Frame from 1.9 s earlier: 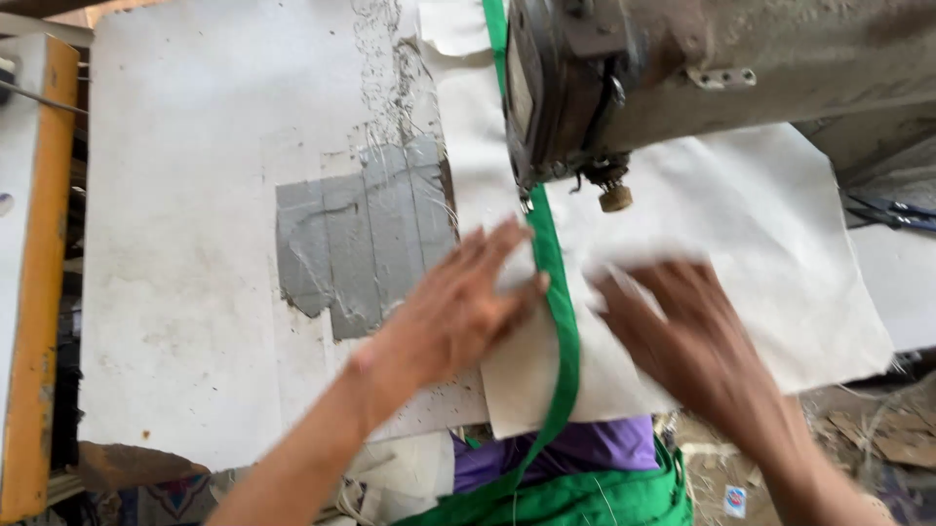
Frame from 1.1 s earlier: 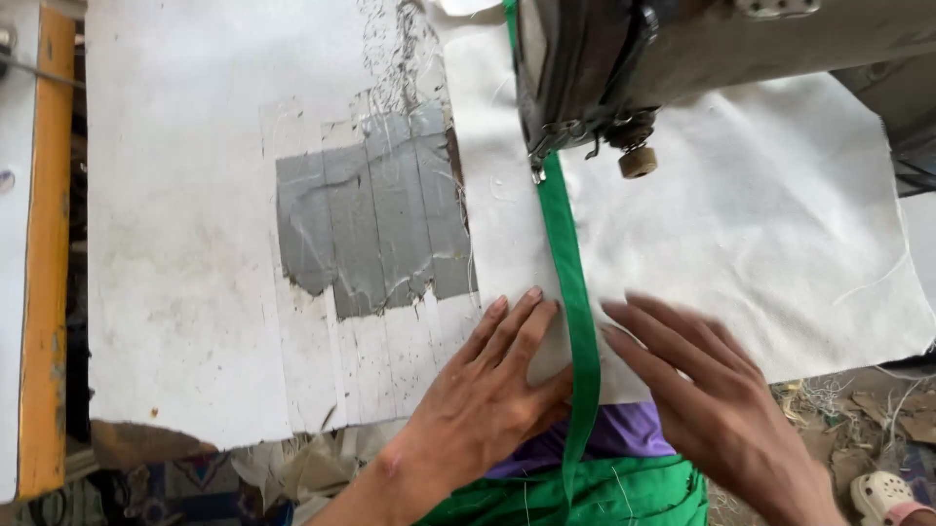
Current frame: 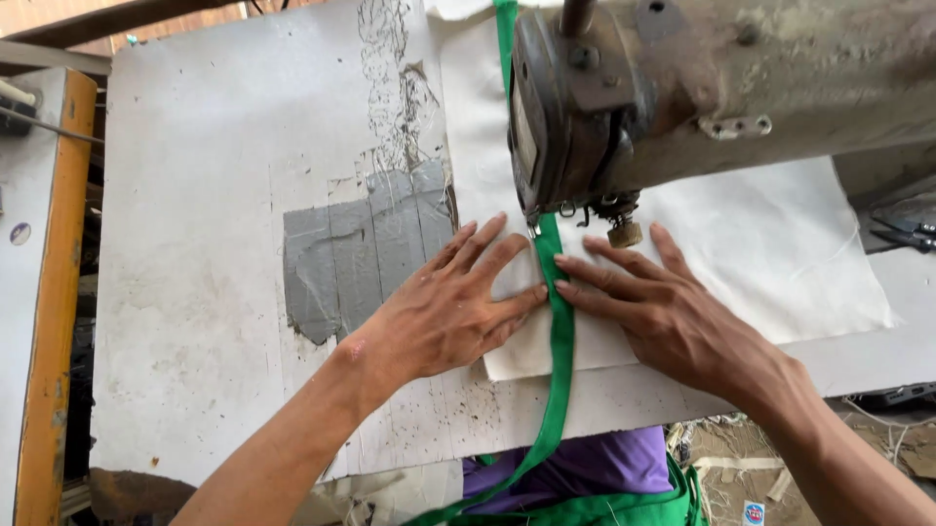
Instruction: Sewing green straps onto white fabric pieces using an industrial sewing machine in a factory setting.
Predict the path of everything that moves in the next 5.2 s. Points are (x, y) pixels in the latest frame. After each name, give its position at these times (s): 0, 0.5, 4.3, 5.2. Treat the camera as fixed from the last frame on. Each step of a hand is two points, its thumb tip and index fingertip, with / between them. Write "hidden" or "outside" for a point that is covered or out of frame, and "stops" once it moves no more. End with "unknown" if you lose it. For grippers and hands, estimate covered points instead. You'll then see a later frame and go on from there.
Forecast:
white fabric panel with pocket: (665, 226) (652, 242) (335, 175) (375, 297)
long green strap: (560, 300) (565, 313) (386, 253) (318, 348)
left hand: (516, 330)/(550, 303) (519, 358)/(549, 341) (305, 247)/(295, 272) (347, 360)/(315, 301)
right hand: (637, 320)/(558, 289) (561, 471)/(536, 409) (690, 414)/(661, 354) (592, 289)/(558, 249)

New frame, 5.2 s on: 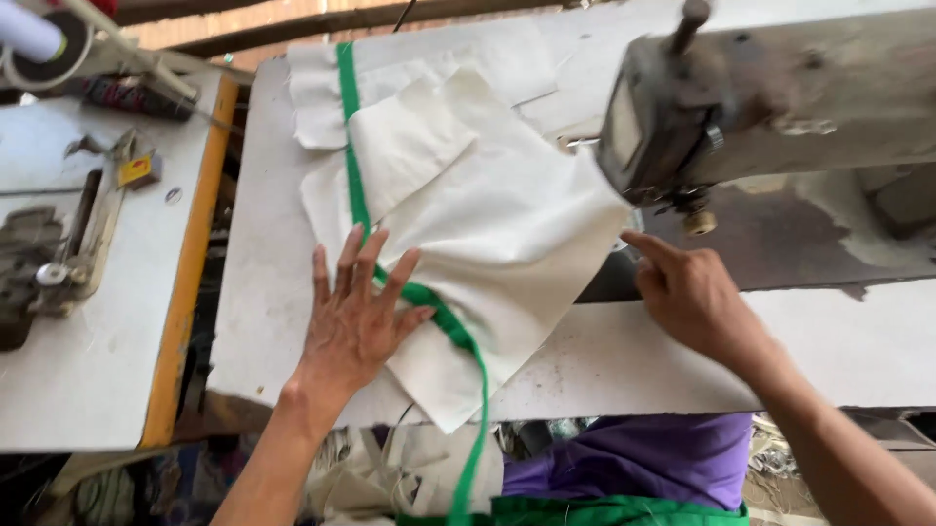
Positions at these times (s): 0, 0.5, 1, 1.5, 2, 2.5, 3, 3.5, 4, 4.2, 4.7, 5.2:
white fabric panel with pocket: (468, 248) (455, 309) (450, 306) (446, 308) (502, 371) (484, 411) stops
white fabric panel with pocket: (424, 70) (400, 83) (384, 116) (384, 116) (384, 116) (387, 181) (402, 175) (427, 189) stops
long green strap: (409, 292) (352, 268) (333, 247) (320, 217) (359, 196) (316, 209) (324, 190) (339, 211) (345, 191) (319, 168) (330, 219) (344, 228)
left hand: (430, 308)/(414, 250) (377, 440)/(418, 392) (355, 260)/(359, 214) (354, 255)/(360, 212) (408, 259)/(412, 224) (379, 293)/(367, 241) (365, 288)/(345, 235) (306, 146)/(305, 130) (312, 21)/(298, 27) (269, 48)/outside (292, 169)/(282, 153) (245, 111)/(239, 106)
right hand: (651, 269)/(621, 234) (830, 209)/(801, 180) (669, 412)/(669, 408) (565, 428)/(569, 464) (720, 517)/(723, 447) (450, 455)/(426, 374) (485, 325)/(461, 251) (480, 309)/(448, 244) (471, 305)/(442, 228) (476, 299)/(453, 221) (326, 176)/(255, 117) (444, 465)/(419, 399)

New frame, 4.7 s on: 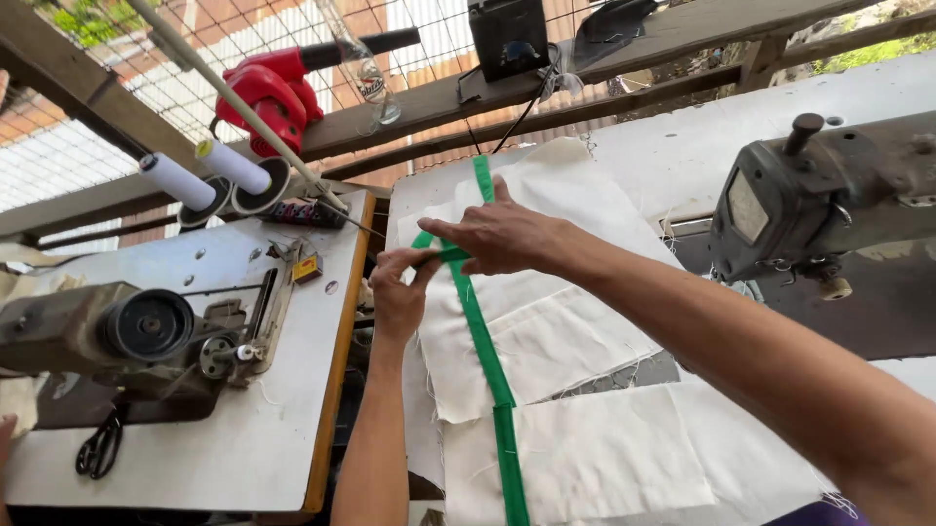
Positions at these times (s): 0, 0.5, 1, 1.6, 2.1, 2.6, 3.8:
white fabric panel with pocket: (629, 465) (629, 465) (629, 465) (615, 501) outside outside outside
white fabric panel with pocket: (548, 285) (548, 285) (548, 285) (565, 291) (582, 335) (572, 326) (583, 327)
long green strap: (471, 300) (487, 305) (548, 326) (576, 280) (600, 297) (603, 277) (587, 211)
left hand: (440, 261)/(434, 250) (396, 220)/(392, 217) (586, 370)/(563, 358) (587, 307)/(587, 269) (604, 300)/(602, 261) (597, 282)/(594, 244) (594, 168)/(592, 109)
right hand: (471, 265)/(424, 225) (623, 506)/(591, 443) (664, 498)/(616, 472) (714, 480)/(670, 444) (753, 470)/(718, 442) outside (699, 436)/(679, 411)

